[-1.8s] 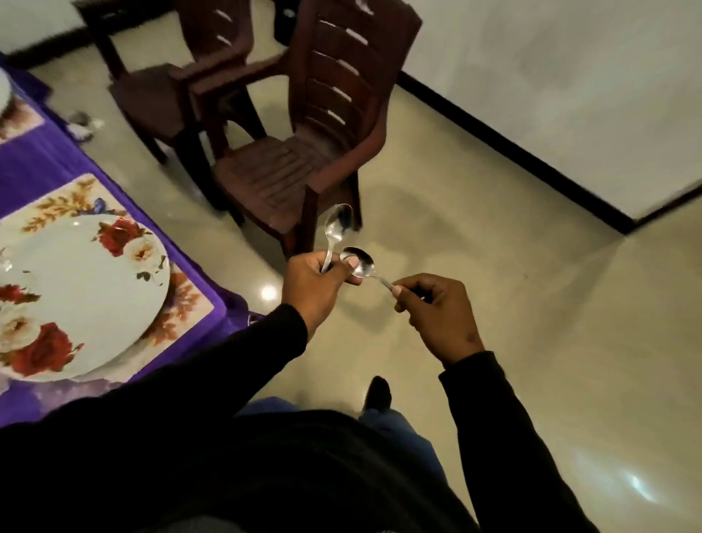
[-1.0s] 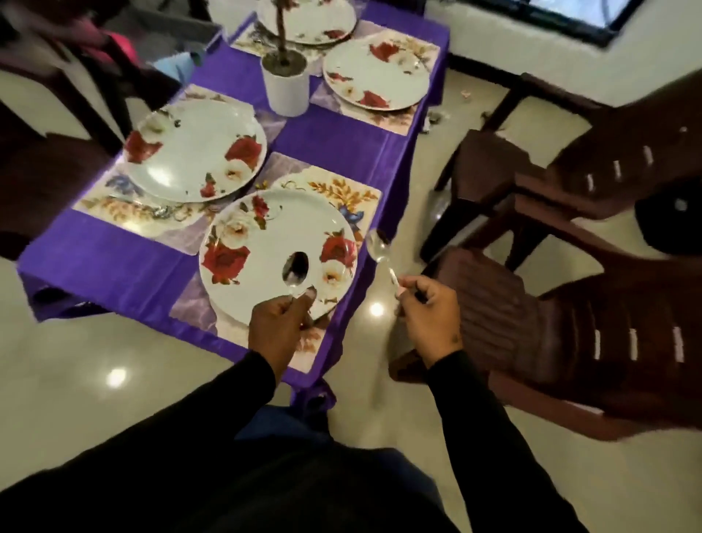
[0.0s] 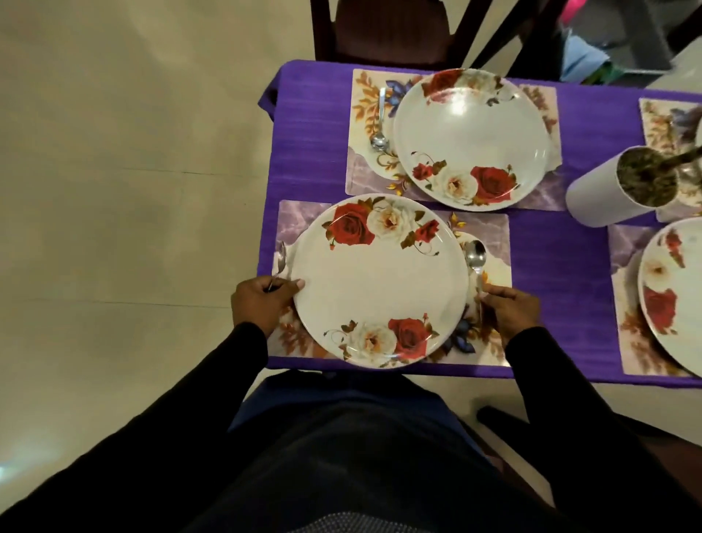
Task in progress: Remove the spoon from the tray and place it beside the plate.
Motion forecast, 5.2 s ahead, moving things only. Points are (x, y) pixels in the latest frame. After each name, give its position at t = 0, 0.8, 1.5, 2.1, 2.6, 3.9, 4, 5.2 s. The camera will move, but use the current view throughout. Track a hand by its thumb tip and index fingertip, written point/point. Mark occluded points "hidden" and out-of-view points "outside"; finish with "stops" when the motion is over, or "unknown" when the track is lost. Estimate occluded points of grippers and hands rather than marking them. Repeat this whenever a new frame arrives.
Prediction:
metal spoon: (279, 264) (282, 269) (283, 267) (367, 261) (575, 286) outside outside outside
left hand: (303, 282)/(295, 290) (300, 281)/(293, 292) (306, 277)/(295, 291) (347, 277)/(366, 288) (542, 297)/(554, 313) (634, 296)/(608, 299) (641, 293)/(610, 297) (628, 288)/(609, 295)
right hand: (477, 298)/(480, 291) (476, 306)/(477, 298) (473, 303)/(476, 291) (508, 291)/(504, 290) (564, 285)/(559, 294) outside outside outside

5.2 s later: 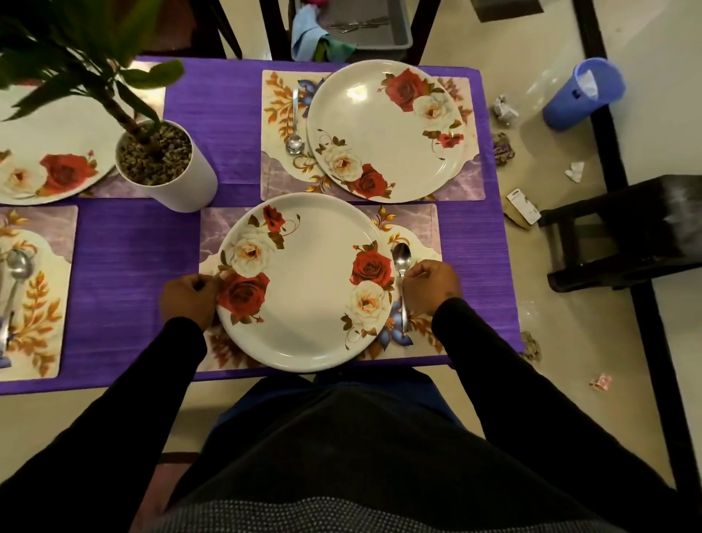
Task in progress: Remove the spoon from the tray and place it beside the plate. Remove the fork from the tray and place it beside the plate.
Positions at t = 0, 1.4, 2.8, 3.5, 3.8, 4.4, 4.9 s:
metal fork: hidden hidden (371, 56) (371, 56) (371, 56) (356, 56) (359, 50)
left hand: (220, 276)/(215, 284) (610, 260)/(616, 262) outside outside outside (365, 34)/(358, 58) (367, 42)/(367, 48)
right hand: (404, 280)/(405, 280) (679, 254)/(667, 263) outside outside outside (360, 38)/(367, 49) (368, 45)/(371, 49)

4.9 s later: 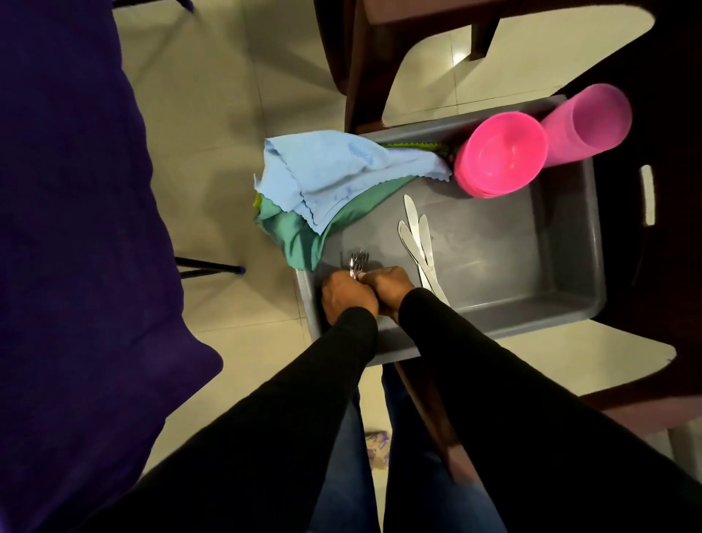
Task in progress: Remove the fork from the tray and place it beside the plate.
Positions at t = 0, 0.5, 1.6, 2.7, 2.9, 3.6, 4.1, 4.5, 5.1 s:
metal fork: (359, 265) (381, 280) outside outside outside outside outside stops
metal fork: hidden (372, 284) outside outside outside outside outside outside outside
metal fork: hidden (366, 287) outside outside outside outside outside outside outside
metal fork: hidden (357, 288) outside outside outside outside outside outside outside
left hand: (353, 281)/(356, 280) (373, 266)/(373, 265) outside outside outside outside outside outside outside
right hand: (356, 283)/(357, 287) (387, 254)/(377, 269) outside outside outside outside outside outside outside

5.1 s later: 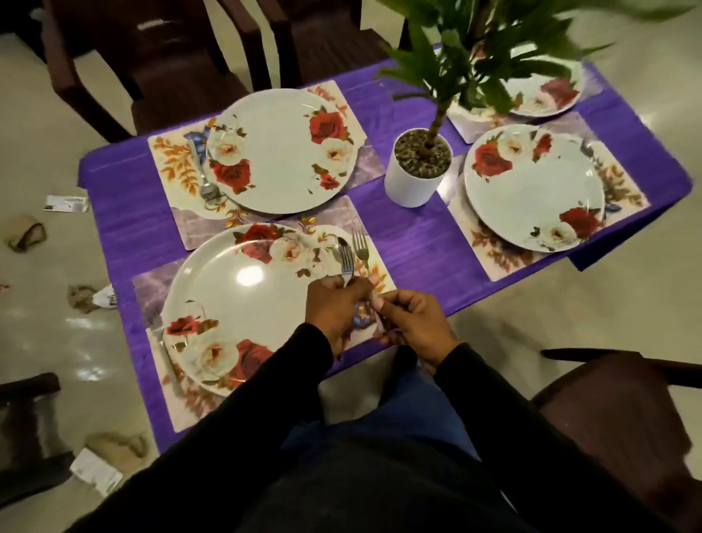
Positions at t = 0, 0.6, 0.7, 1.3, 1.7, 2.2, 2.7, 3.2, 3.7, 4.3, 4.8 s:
metal fork: (367, 273) (469, 226) (470, 228) (471, 227) (470, 224) (474, 209) stops
metal fork: (347, 267) (455, 208) (454, 208) (458, 206) (458, 206) (509, 191) (614, 160) (701, 95) outside outside (620, 31)
metal fork: (347, 269) (452, 211) (450, 212) (454, 210) (453, 210) (502, 216) (589, 153) (684, 116) outside outside (642, 91)
left hand: (377, 277)/(369, 289) (469, 224)/(470, 223) (467, 224)/(469, 223) (470, 221)/(469, 225) (470, 221)/(468, 226) (494, 193)/(512, 202) (609, 140)/(605, 147) (676, 94)/(679, 99) (693, 67)/(695, 73) (686, 46)/(674, 60) (613, 65)/(617, 70)
right hand: (376, 300)/(371, 307) (488, 246)/(485, 239) (487, 245)/(485, 245) (486, 245)/(487, 252) (487, 244)/(486, 249) (520, 213)/(512, 218) (626, 177)/(614, 186) outside outside outside (606, 14)/(599, 14)

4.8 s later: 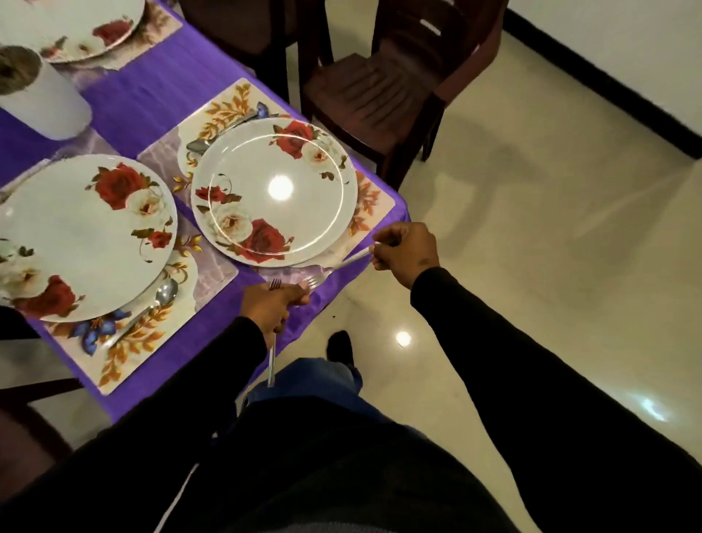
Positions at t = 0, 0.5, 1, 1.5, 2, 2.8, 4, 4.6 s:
metal fork: (340, 266) (333, 247) (343, 244) (337, 244) (337, 244) (337, 244) (337, 244) hidden
metal fork: (273, 335) (296, 215) (354, 178) (432, 117) outside outside outside outside
left hand: (305, 285)/(304, 295) (309, 274)/(312, 284) (315, 269)/(319, 279) (279, 220)/(308, 218) (321, 108)/(337, 99) (331, 129)/(324, 137) (185, 115)/(181, 108) (107, 61)/(99, 50)
right hand: (376, 246)/(377, 239) (361, 228)/(351, 225) (365, 230)/(350, 223) (348, 174)/(356, 188) (383, 80)/(381, 80) (270, 74)/(262, 72) (132, 70)/(128, 70) (162, 26)/(161, 25)

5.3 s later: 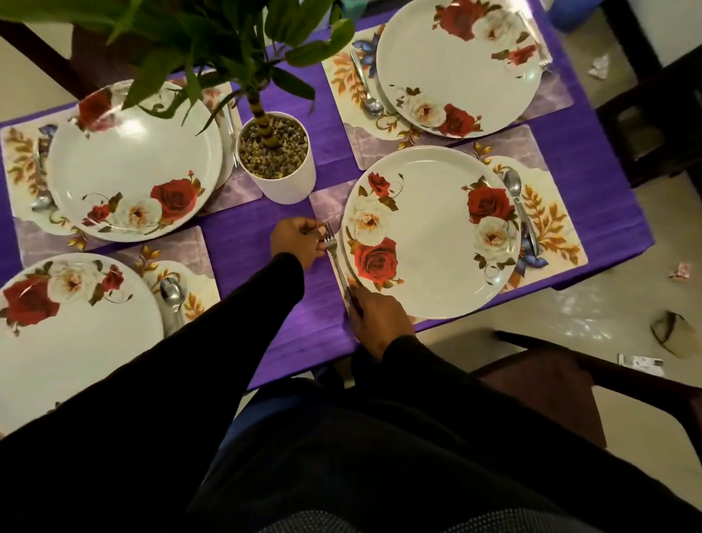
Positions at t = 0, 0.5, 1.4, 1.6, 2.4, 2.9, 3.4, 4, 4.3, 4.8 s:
left hand: (320, 230)/(323, 231) (323, 230)/(325, 230) (339, 263)/(330, 269) (345, 264)/(335, 271) (320, 250)/(321, 264) (363, 183)/(367, 185) (482, 107)/(484, 109) (500, 157)/(497, 161) (535, 168)/(540, 171) (649, 133)/(656, 134)
right hand: (346, 302)/(349, 288) (350, 304)/(350, 281) (392, 313)/(394, 281) (394, 310)/(395, 289) (384, 270)/(389, 258) (387, 169)/(391, 163) (523, 37)/(510, 37) (514, 137)/(503, 136) (546, 155)/(535, 157) (660, 106)/(660, 113)

